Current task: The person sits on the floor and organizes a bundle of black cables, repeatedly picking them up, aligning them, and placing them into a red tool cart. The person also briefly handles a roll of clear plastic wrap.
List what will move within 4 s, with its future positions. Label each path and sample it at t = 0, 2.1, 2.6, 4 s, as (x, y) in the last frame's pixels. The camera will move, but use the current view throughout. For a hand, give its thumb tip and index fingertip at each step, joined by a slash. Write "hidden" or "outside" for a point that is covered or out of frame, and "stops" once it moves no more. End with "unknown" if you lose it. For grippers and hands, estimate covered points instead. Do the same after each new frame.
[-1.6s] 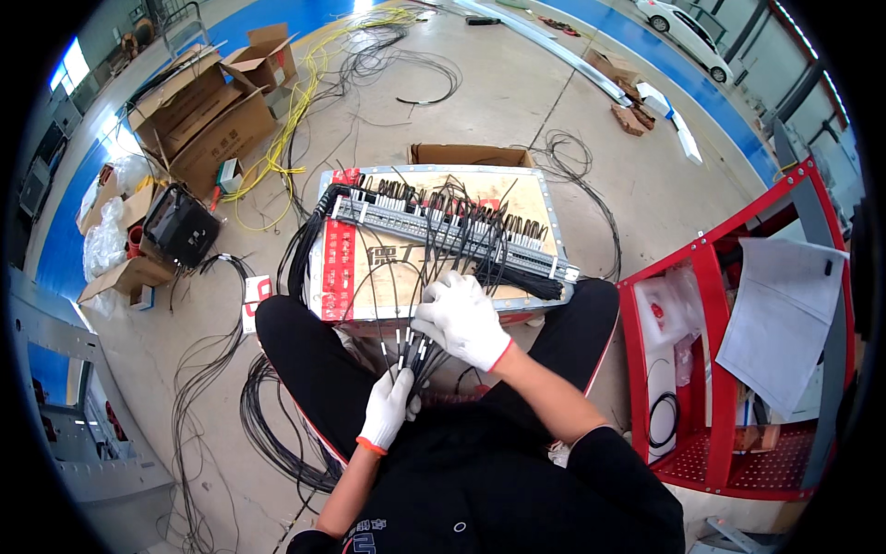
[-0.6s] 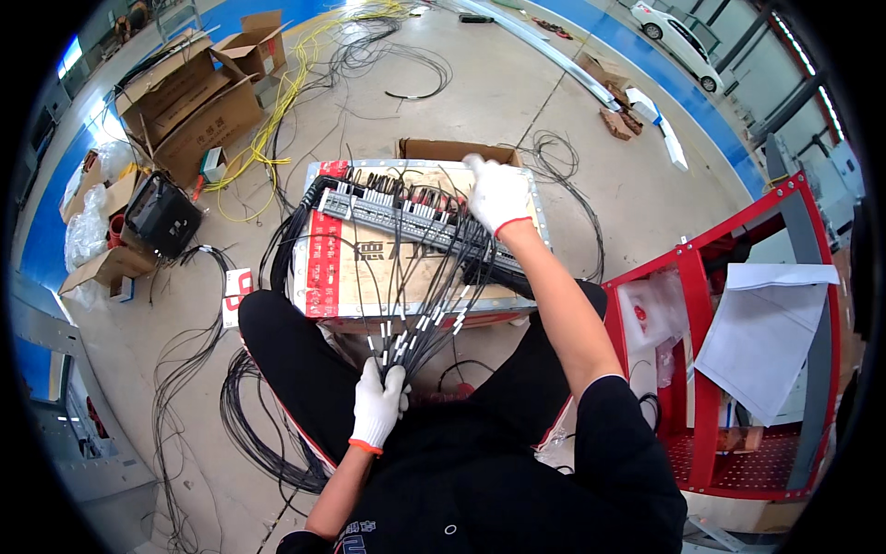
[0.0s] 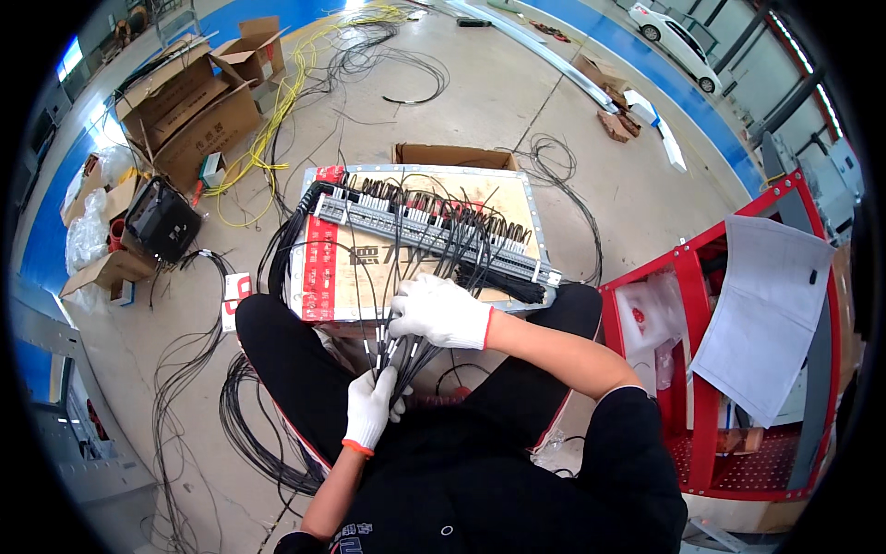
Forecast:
left hand: (390, 368)/(402, 387) (385, 369)/(394, 386) (404, 379)/(403, 378) (387, 387)/(386, 391)
right hand: (407, 330)/(400, 329) (470, 244)/(469, 251) (433, 358)/(426, 362) (456, 291)/(437, 288)

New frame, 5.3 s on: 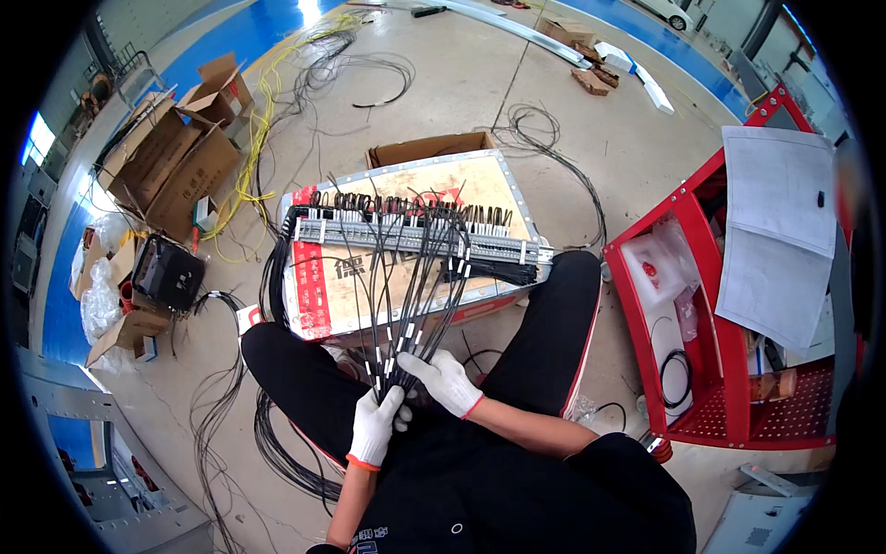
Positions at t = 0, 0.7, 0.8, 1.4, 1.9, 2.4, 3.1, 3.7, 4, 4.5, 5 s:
left hand: (398, 387)/(407, 393) (393, 388)/(386, 383) (393, 388)/(388, 384) (399, 386)/(404, 393) (397, 385)/(402, 392) (384, 389)/(385, 392) (393, 391)/(396, 390) (388, 389)/(396, 394) (392, 388)/(399, 392) (386, 389)/(389, 394) (387, 391)/(390, 396)
right hand: (404, 362)/(400, 368) (397, 387)/(399, 392) (402, 374)/(401, 384) (428, 325)/(418, 338) (439, 276)/(430, 282) (396, 382)/(396, 392) (430, 274)/(418, 281) (395, 382)/(395, 387) (396, 374)/(400, 379) (397, 381)/(397, 382) (405, 350)/(399, 356)

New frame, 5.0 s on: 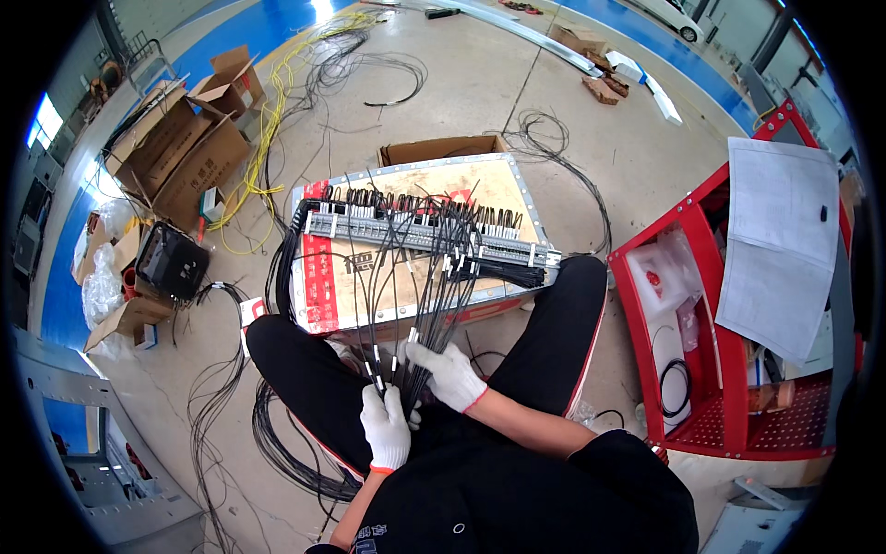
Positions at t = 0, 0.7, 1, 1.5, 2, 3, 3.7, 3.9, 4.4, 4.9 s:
bundle of black cables with white labels: (421, 343) (423, 354) (421, 354) (421, 356) (416, 345) (417, 349) (424, 340) (417, 339) (424, 319) (431, 318)
left hand: (391, 387)/(394, 392) (394, 387)/(398, 392) (396, 390)/(397, 390) (385, 392)/(388, 390) (396, 389)/(391, 392) (391, 394)/(399, 390) (396, 392)/(402, 388) (395, 392)/(402, 384) (399, 381)/(407, 375) (402, 378)/(403, 343)
right hand: (411, 346)/(405, 353) (399, 380)/(396, 380) (423, 279)/(412, 290) (389, 384)/(388, 389) (405, 331)/(392, 343) (389, 370)/(381, 376) (397, 356)/(387, 363) (399, 330)/(387, 345) (419, 247)/(411, 264) (404, 311)/(403, 325)

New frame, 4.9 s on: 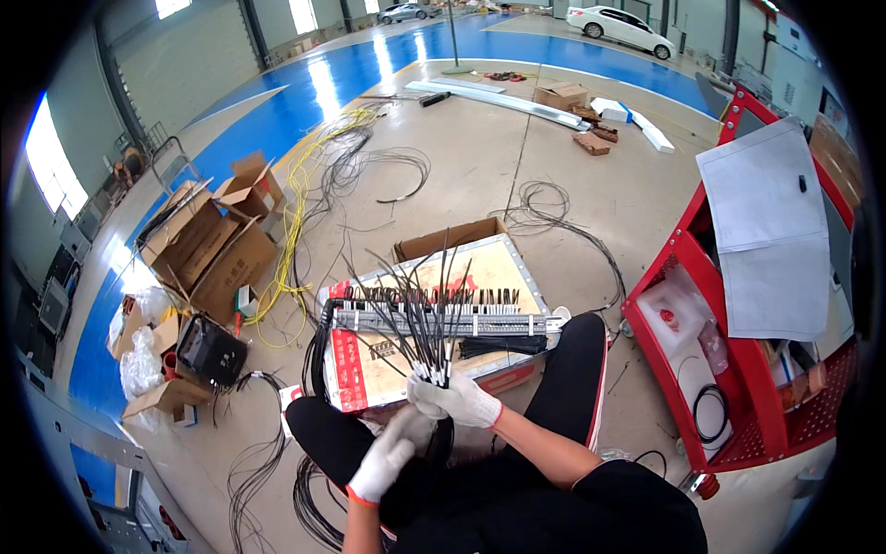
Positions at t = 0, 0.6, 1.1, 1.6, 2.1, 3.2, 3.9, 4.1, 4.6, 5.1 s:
bundle of black cables with white labels: (438, 388) (445, 348) (493, 330) (505, 328) (455, 336) (446, 333) (450, 336) (451, 336) (456, 341) (465, 339)
left hand: (420, 441)/(422, 413) (474, 335)/(469, 354) (502, 341)/(498, 363) (511, 340)/(508, 365) (467, 342)/(475, 360) (456, 347)/(463, 359) (462, 350)/(468, 360) (462, 353)/(465, 366) (466, 357)/(470, 359) (476, 360)/(479, 361)
right hand: (414, 384)/(416, 396) (458, 389)/(445, 375) (490, 270)/(488, 281) (528, 256)/(521, 268) (550, 254)/(535, 262) (465, 313)/(460, 315) (465, 311)/(460, 313) (467, 312)/(460, 314) (477, 298)/(472, 303) (479, 300)/(480, 264)

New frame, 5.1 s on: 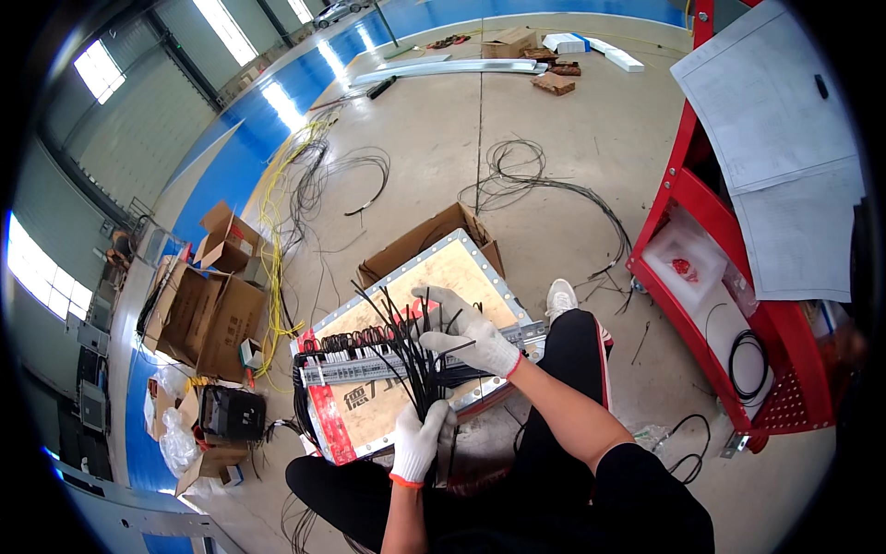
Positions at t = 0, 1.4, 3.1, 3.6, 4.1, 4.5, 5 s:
left hand: (443, 402)/(449, 400) (438, 401)/(445, 419) (439, 400)/(454, 415) (434, 400)/(448, 417) (435, 402)/(448, 415) stops
right hand: (425, 339)/(418, 293) (421, 348)/(412, 342) (435, 329)/(434, 298) (462, 298)/(437, 305) (445, 315)/(427, 304) (445, 320)/(436, 300) (438, 321)/(431, 329)

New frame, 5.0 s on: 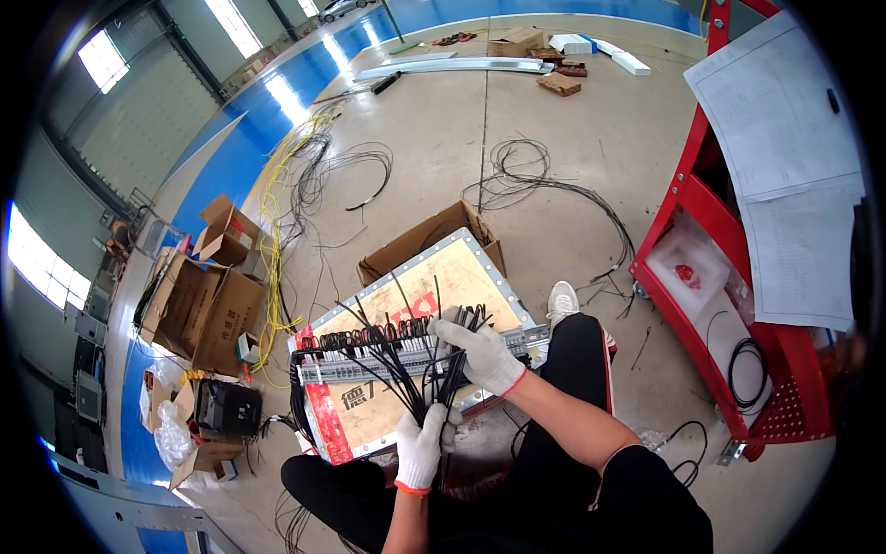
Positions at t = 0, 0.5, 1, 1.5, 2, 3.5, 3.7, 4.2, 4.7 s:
left hand: (439, 404)/(455, 417) (432, 403)/(448, 398) (426, 398)/(442, 400) (417, 399)/(430, 398) (428, 400)/(441, 403) (419, 394)/(445, 414) stops
right hand: (441, 323)/(433, 330) (440, 324)/(432, 332) (425, 351)/(425, 360) (419, 369)/(413, 370) (426, 360)/(416, 356) (433, 348)/(426, 349) (422, 366)/(415, 367) (422, 362)/(414, 361) (429, 349)/(423, 353)

